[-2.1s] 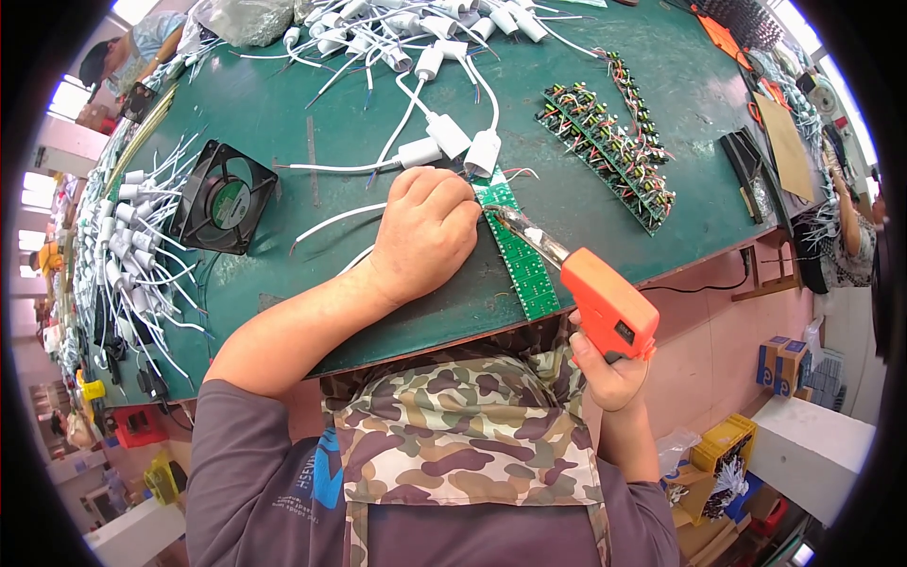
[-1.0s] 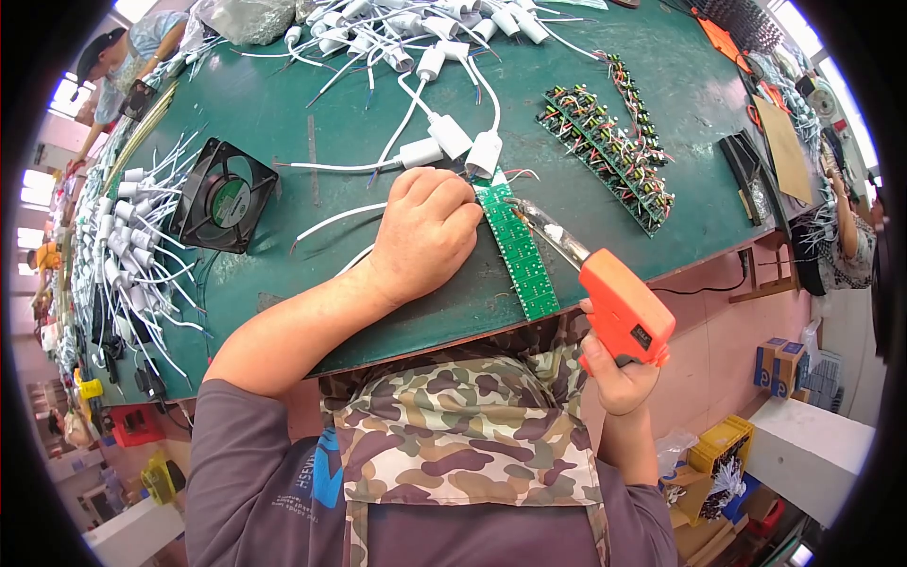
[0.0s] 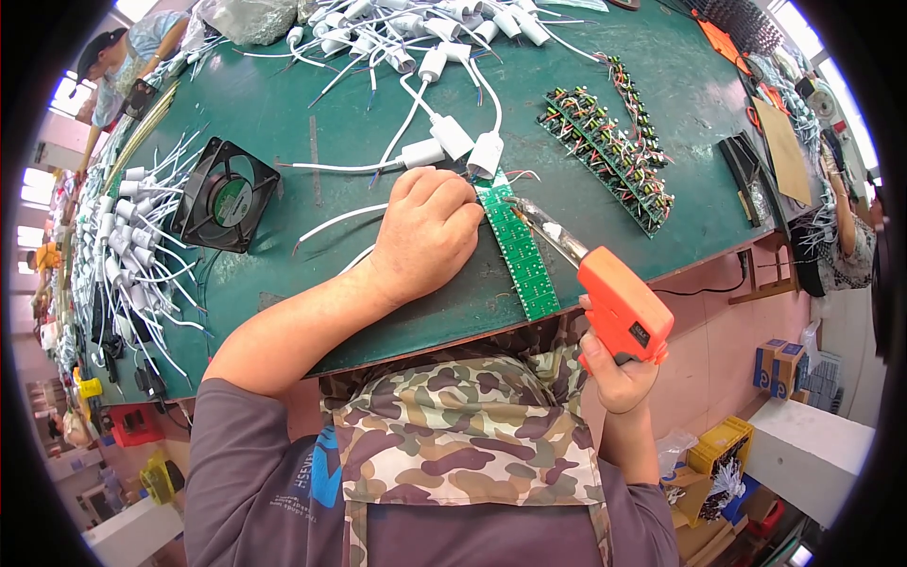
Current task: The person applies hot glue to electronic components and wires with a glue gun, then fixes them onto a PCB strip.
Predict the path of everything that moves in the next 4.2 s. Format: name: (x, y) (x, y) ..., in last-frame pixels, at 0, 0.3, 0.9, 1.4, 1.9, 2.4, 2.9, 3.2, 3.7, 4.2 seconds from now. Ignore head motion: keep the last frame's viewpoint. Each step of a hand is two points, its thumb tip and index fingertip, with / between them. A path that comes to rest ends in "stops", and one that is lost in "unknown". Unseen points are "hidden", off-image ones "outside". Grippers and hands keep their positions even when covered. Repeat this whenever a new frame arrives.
orange glue gun: (615, 293) (614, 293) (613, 295) (607, 299) (602, 300) (624, 298) (621, 294) (621, 294) (634, 295) (658, 295)
white socket with cable: (363, 255) (362, 255) (369, 255) (367, 252) (366, 251) (365, 252) (365, 252) (366, 252) (457, 219) (454, 136)
left hand: (466, 223)/(474, 214) (468, 223)/(475, 214) (477, 222)/(476, 214) (476, 224)/(478, 215) (477, 223)/(479, 214) (476, 222)/(478, 215) (476, 223)/(475, 215) (474, 222)/(474, 216) (441, 247)/(455, 207) (459, 221)/(475, 204)
right hand: (589, 342)/(598, 303) (589, 343)/(598, 300) (588, 342)/(597, 302) (582, 343)/(591, 313) (580, 345)/(588, 319) (595, 344)/(612, 303) (595, 341)/(610, 298) (599, 342)/(610, 298) (602, 342)/(621, 301) (623, 336)/(638, 298)

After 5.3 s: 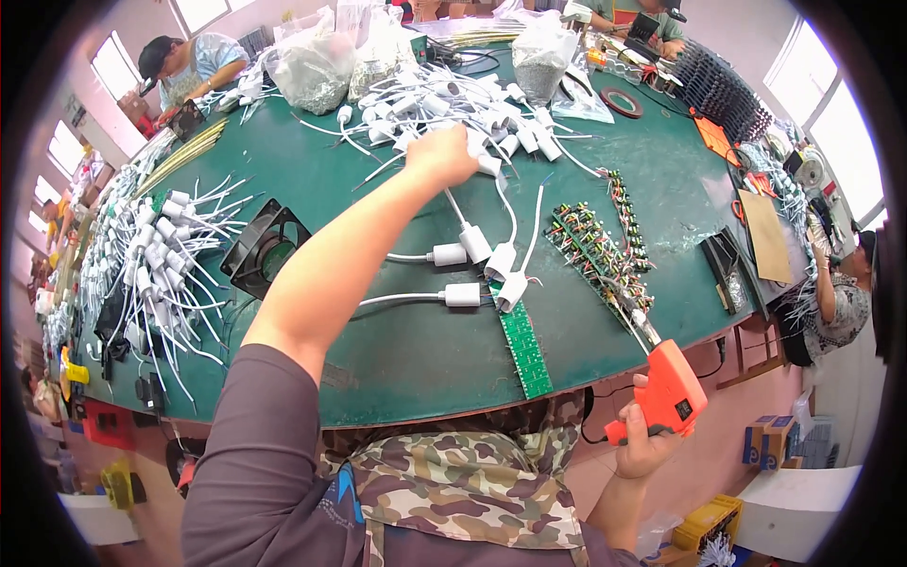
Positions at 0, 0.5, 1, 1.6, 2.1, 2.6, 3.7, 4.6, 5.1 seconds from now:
orange glue gun: (669, 378) (666, 380) (656, 379) (634, 391) (625, 394) (614, 397) (591, 397) (604, 398) (602, 399)
white socket with cable: (471, 145) (416, 101) (404, 326) (499, 323) (442, 323) stops
left hand: (474, 160)/(456, 140) (423, 116)/(424, 78) (473, 330)/(479, 321) (480, 333)/(491, 325) (483, 329)/(492, 323) stops
right hand: (636, 407)/(654, 381) (632, 410)/(652, 381) (620, 414)/(638, 382) (603, 425)/(621, 391) (594, 431)/(611, 395) (584, 434)/(600, 400) (570, 434)/(582, 403) (578, 436)/(592, 401) (578, 435)/(588, 411)

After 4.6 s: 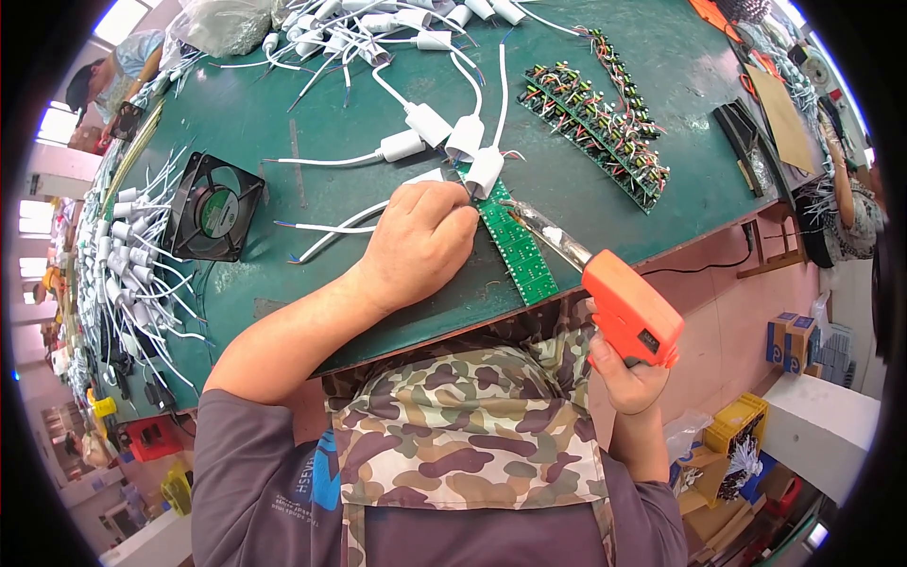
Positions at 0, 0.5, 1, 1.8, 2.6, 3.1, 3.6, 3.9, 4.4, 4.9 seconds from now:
orange glue gun: (622, 298) (621, 299) (616, 301) (609, 302) (636, 296) (641, 297) (659, 292) (671, 290) (684, 293) (687, 294)
white socket with cable: (366, 230) (369, 230) (371, 240) (372, 242) (368, 243) (354, 244) (450, 194) (443, 208) stops
white socket with cable: (434, 40) (434, 40) (434, 40) (434, 40) (434, 40) (434, 40) (434, 40) (434, 40) (439, 47) (426, 20)
left hand: (463, 227)/(466, 219) (465, 226)/(468, 219) (469, 229)/(473, 219) (470, 227)/(473, 218) (469, 228)/(472, 220) (458, 234)/(466, 218) (440, 210)/(463, 192) (398, 138)/(408, 118) (434, 50)/(437, 37) (425, 21)/(418, 2)
right hand: (595, 347)/(608, 303) (595, 345)/(605, 315) (593, 349)/(603, 307) (589, 349)/(597, 316) (610, 343)/(626, 296) (612, 343)/(630, 296) (625, 336)/(640, 294) (636, 331)/(654, 289) (647, 332)/(662, 293) (654, 328)/(667, 292)

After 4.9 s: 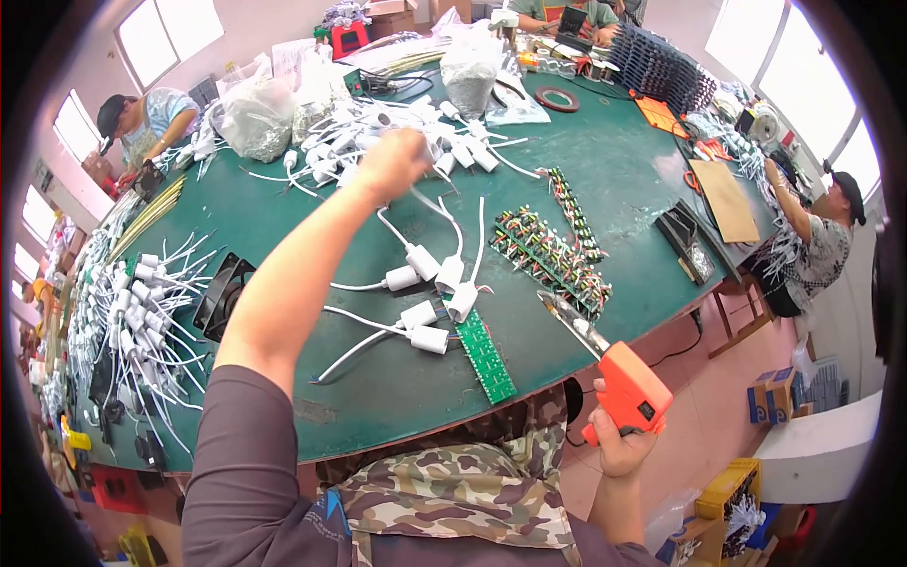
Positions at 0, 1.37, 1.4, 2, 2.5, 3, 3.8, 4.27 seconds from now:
orange glue gun: (628, 380) (613, 391) (613, 391) (597, 395) (570, 404) (570, 405) (584, 401) (584, 401)
white socket with cable: (422, 164) (443, 342) (443, 343) (350, 394) (354, 389) (358, 384) stops
left hand: (421, 165)/(417, 146) (450, 358)/(457, 348) (449, 358)/(457, 348) (452, 364)/(458, 353) (448, 373)/(456, 354) (448, 370)/(460, 356) (449, 373)/(457, 354) (454, 365)/(459, 354)
right hand: (602, 411)/(610, 382) (585, 425)/(601, 389) (584, 426)/(600, 389) (574, 433)/(584, 399) (557, 443)/(562, 410) (557, 442)/(560, 415) (566, 439)/(574, 405) (566, 439)/(573, 406)

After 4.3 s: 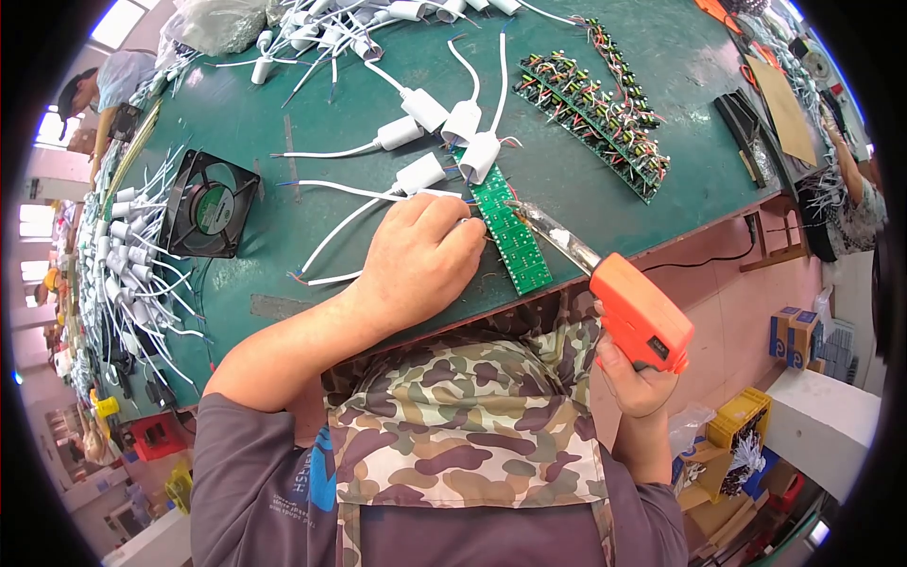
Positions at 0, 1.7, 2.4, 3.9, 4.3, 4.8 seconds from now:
orange glue gun: (632, 302) (614, 310) (639, 308) (691, 290) (703, 294) (703, 289)
white socket with cable: (350, 275) hidden (354, 283) (460, 194) stops
white socket with cable: hidden hidden hidden (398, 5) outside outside
right hand: (607, 348)/(619, 307) (593, 356)/(603, 322) (612, 351)/(619, 316) (656, 327)/(672, 288) (669, 328)/(684, 291) (669, 326)/(683, 290)

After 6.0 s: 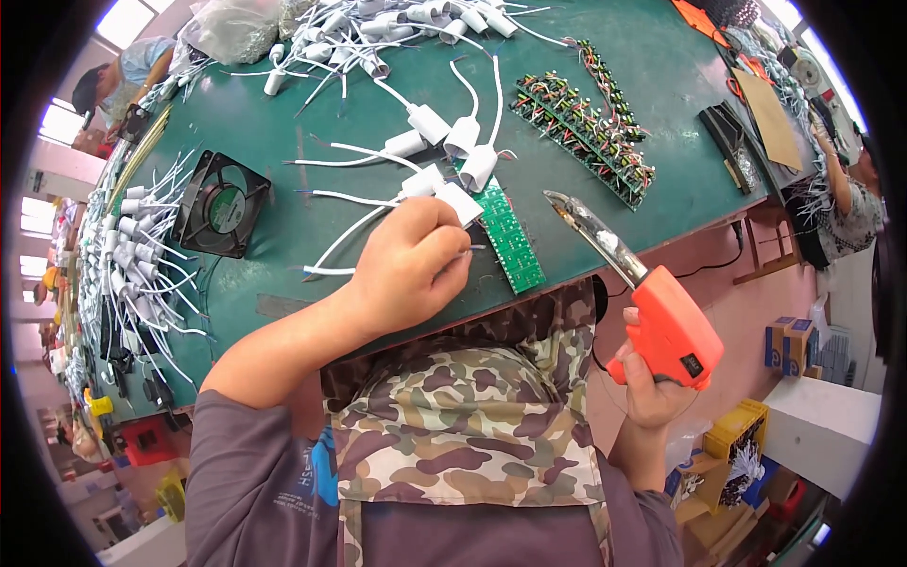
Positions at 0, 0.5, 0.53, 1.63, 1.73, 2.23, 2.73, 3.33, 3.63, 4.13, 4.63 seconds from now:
orange glue gun: (669, 318) (656, 317) (656, 317) (616, 322) (615, 321) (613, 320) (624, 324) stops
white socket with cable: (344, 271) (356, 288) (357, 288) (355, 295) (355, 295) (355, 295) (356, 294) (357, 294) (356, 294) (358, 292) (362, 288)
left hand: (459, 253)/(465, 240) (468, 256)/(478, 244) (468, 257)/(479, 245) (470, 262)/(478, 248) (469, 264)/(477, 249) (468, 258)/(479, 248) (470, 263)/(476, 249) (470, 268)/(479, 250) (471, 258)/(481, 246) stops
right hand: (629, 354)/(645, 317) (620, 355)/(634, 322) (620, 355)/(634, 324) (597, 363)/(602, 331) (597, 362)/(602, 331) (595, 360)/(602, 328) (601, 365)/(607, 331) (597, 365)/(602, 338) stops

